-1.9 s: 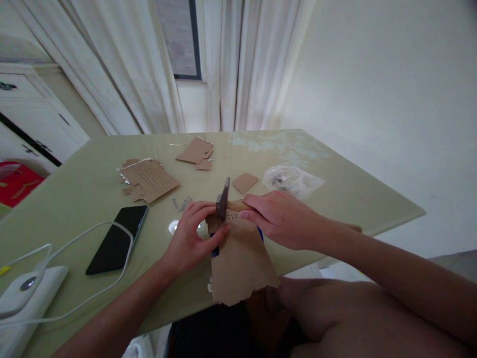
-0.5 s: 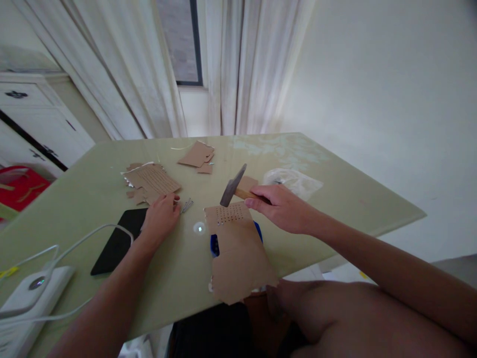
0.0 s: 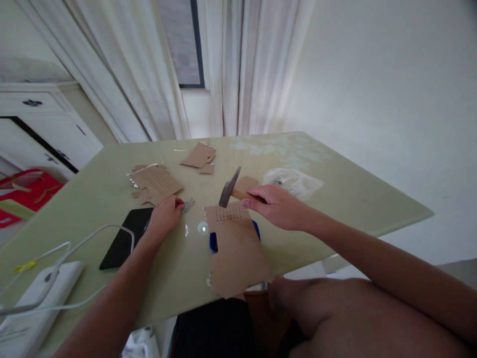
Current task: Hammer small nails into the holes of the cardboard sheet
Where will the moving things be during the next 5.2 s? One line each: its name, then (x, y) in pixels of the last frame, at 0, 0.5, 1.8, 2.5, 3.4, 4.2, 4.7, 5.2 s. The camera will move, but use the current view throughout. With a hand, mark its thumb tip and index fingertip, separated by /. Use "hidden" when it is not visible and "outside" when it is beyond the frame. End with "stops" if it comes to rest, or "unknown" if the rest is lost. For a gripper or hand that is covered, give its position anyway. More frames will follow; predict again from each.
wooden-handled hammer: (241, 196) (244, 196) (249, 192) (251, 193) (249, 196) stops
small metal nail: hidden hidden (199, 197) (222, 214) stops
left hand: (181, 205)/(181, 206) (185, 203)/(186, 203) (198, 198)/(198, 201) (221, 214)/(221, 216) stops
right hand: (243, 202)/(259, 209) (245, 202)/(260, 210) (250, 198)/(265, 208) (251, 200)/(269, 209) (250, 202)/(267, 211) stops

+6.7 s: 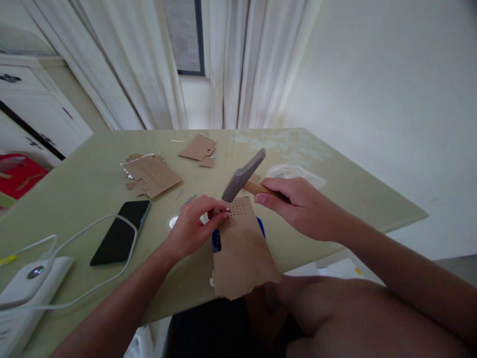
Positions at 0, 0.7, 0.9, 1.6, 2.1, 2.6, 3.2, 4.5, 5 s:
wooden-handled hammer: (254, 188) (254, 189) (247, 203) (249, 194) (253, 190) (256, 189) (255, 192) (254, 195) (256, 188)
left hand: (225, 213)/(225, 215) (229, 217)/(230, 217) (235, 227)/(232, 213) (200, 191)/(203, 190) (183, 189)/(188, 189) (226, 211)/(228, 210) (227, 210)/(232, 210) (230, 212)/(233, 214) (232, 214)/(233, 215)
right hand: (253, 198)/(271, 209) (253, 197)/(272, 208) (251, 208)/(268, 217) (251, 201)/(268, 212) (256, 198)/(271, 209) stops

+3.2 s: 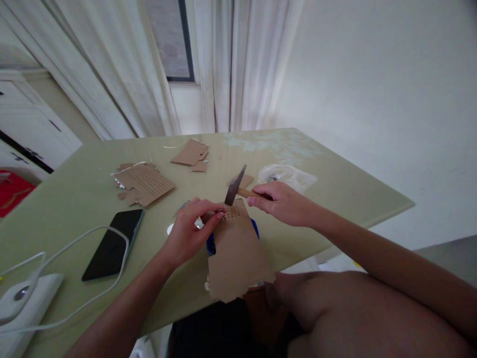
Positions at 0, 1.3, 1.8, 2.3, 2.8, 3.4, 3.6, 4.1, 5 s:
wooden-handled hammer: (245, 193) (243, 197) (245, 190) (243, 189) (244, 202) (245, 196) (242, 205) (246, 197) (248, 195)
small metal nail: (224, 212) (225, 215) (226, 214) (228, 214) (229, 219) (225, 222) stops
left hand: (220, 213)/(224, 212) (223, 215)/(226, 216) (225, 216)/(226, 217) (225, 217)/(228, 219) (227, 220)/(229, 222) (234, 228)/(227, 213) (233, 228)/(227, 212) (198, 201)/(198, 202) (196, 196)/(195, 198)
right hand: (247, 199)/(264, 207) (247, 201)/(268, 208) (246, 198)/(265, 207) (244, 200)/(266, 209) (247, 206)/(269, 214) (246, 205)/(265, 212) (247, 210)/(263, 217) (247, 204)/(267, 211) (250, 200)/(269, 207)

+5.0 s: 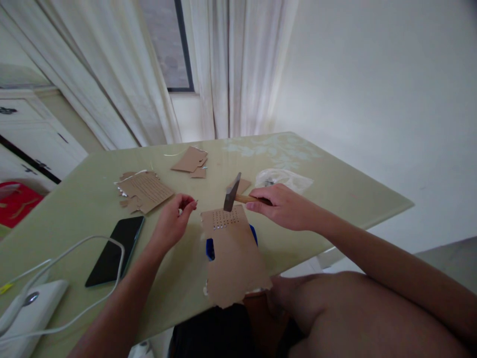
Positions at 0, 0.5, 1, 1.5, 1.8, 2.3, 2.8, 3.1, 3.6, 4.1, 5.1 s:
wooden-handled hammer: (243, 199) (254, 191) (254, 195) (251, 197) (250, 197) (253, 191) (249, 196) (251, 192) (245, 203) (245, 210) (248, 197)
small metal nail: (196, 202) (231, 214) (230, 215) (229, 216) (229, 215) (229, 214) (229, 217) (228, 218) (228, 221) (227, 222) (225, 225)
left hand: (195, 202)/(194, 203) (229, 213)/(227, 215) (229, 216)/(228, 219) (229, 216)/(227, 220) (230, 215)/(227, 219) (229, 216)/(227, 221) (229, 218)/(228, 223) (229, 219)/(228, 224) (232, 224)/(230, 228) (239, 237)/(233, 217) (217, 207)/(215, 202)
right hand: (245, 204)/(263, 211) (255, 198)/(274, 205) (255, 202)/(274, 209) (253, 203)/(273, 209) (252, 203)/(273, 209) (253, 198)/(273, 207) (248, 204)/(269, 213) (249, 201)/(269, 211) (247, 209)/(266, 217) (248, 212)/(267, 218) (249, 203)/(268, 211)

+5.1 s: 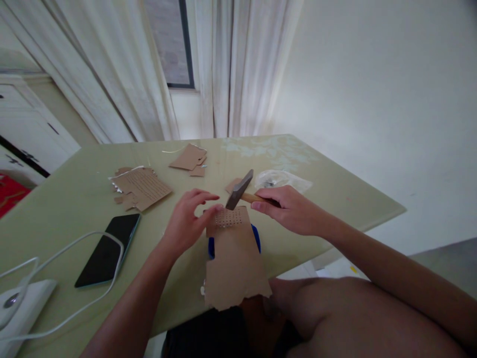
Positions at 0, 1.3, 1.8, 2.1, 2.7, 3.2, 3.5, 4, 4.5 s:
small metal nail: hidden (209, 196) (231, 216) (230, 217) (231, 216) (231, 218) (231, 217) (231, 221) (232, 222)
left hand: (217, 207)/(215, 203) (207, 197)/(206, 195) (231, 217)/(230, 221) (232, 219)/(230, 222) (232, 219)/(231, 222) (232, 220)/(231, 225) (232, 221)/(231, 224) (231, 223)/(231, 227) (231, 224)/(230, 229)
right hand: (250, 205)/(269, 213) (251, 194)/(253, 204) (256, 199)/(261, 210) (255, 200)/(267, 212) (255, 200)/(267, 213) (253, 207)/(271, 216) (254, 205)/(272, 214) (253, 209)/(272, 217) (251, 212)/(270, 219)

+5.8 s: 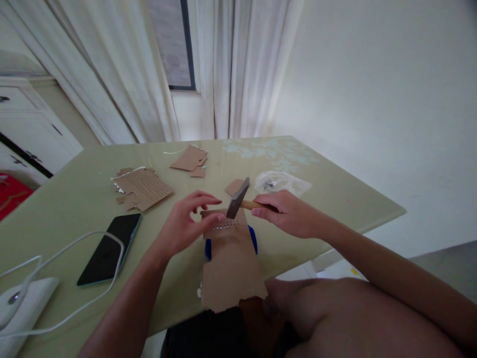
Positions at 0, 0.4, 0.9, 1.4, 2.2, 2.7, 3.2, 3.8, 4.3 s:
wooden-handled hammer: (249, 205) (249, 203) (253, 199) (254, 199) (254, 200) (259, 195) (258, 198) (256, 202) (256, 201)
small metal nail: hidden hidden (191, 190) (232, 218) stops
left hand: (219, 215)/(217, 206) (180, 207)/(178, 211) (190, 195)/(191, 194) (233, 221)/(230, 220) (233, 221)/(234, 220) stops
right hand: (250, 211)/(267, 219) (251, 210)/(270, 217) (254, 205)/(273, 212) (256, 205)/(274, 212) (255, 206)/(272, 214) (260, 202)/(279, 212) (259, 204)/(278, 214) stops

